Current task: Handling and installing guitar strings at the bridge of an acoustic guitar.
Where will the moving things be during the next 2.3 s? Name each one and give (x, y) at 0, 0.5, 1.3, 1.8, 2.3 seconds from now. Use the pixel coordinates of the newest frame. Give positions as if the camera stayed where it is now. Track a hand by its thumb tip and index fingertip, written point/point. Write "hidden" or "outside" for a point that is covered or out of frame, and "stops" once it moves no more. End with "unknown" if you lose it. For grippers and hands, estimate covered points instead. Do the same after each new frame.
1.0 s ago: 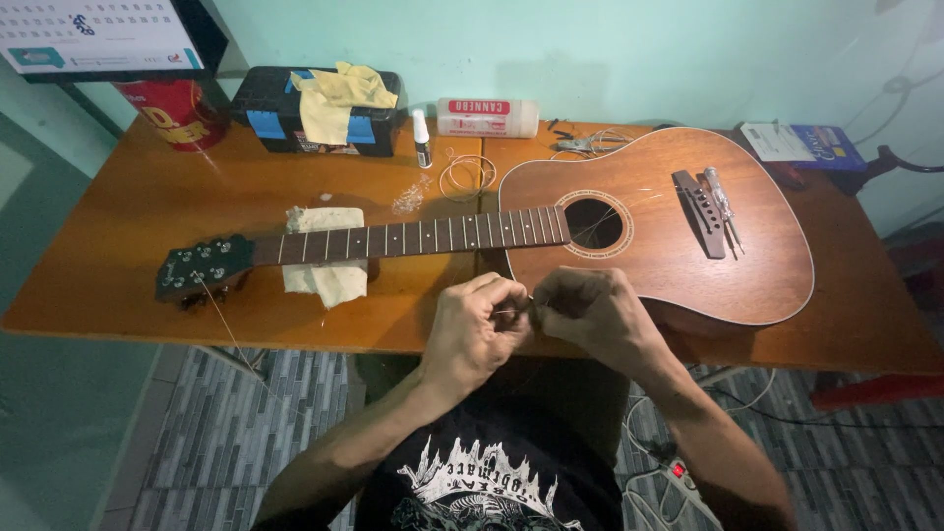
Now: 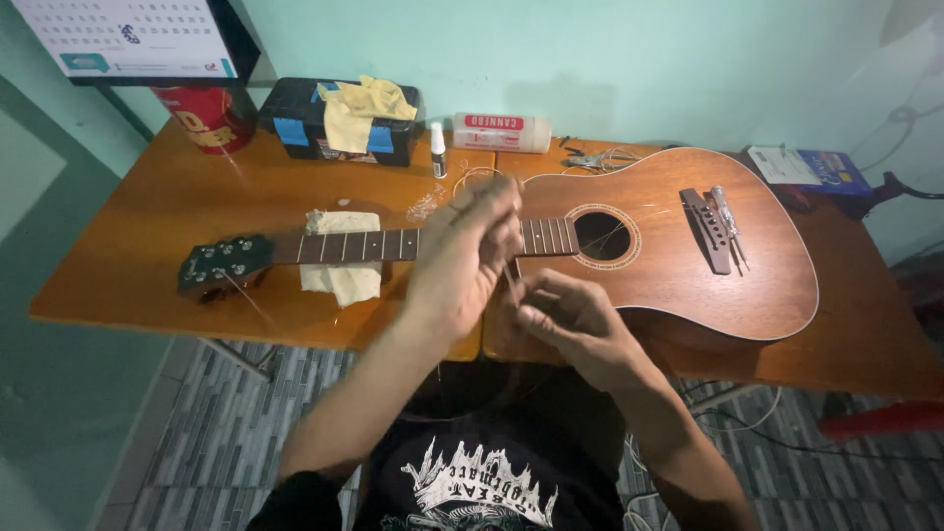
thin bronze guitar string: (513, 277) (564, 242) (457, 297) (509, 299) (494, 311)
left hand: (506, 195)/(514, 189) (525, 315)/(528, 256) (223, 235)/(246, 229) (525, 255)/(539, 271) (518, 263)/(532, 281)
right hand: (514, 312)/(502, 294) (591, 216)/(588, 204) (766, 205)/(761, 221) (567, 226)/(579, 231) (609, 230)/(593, 197)

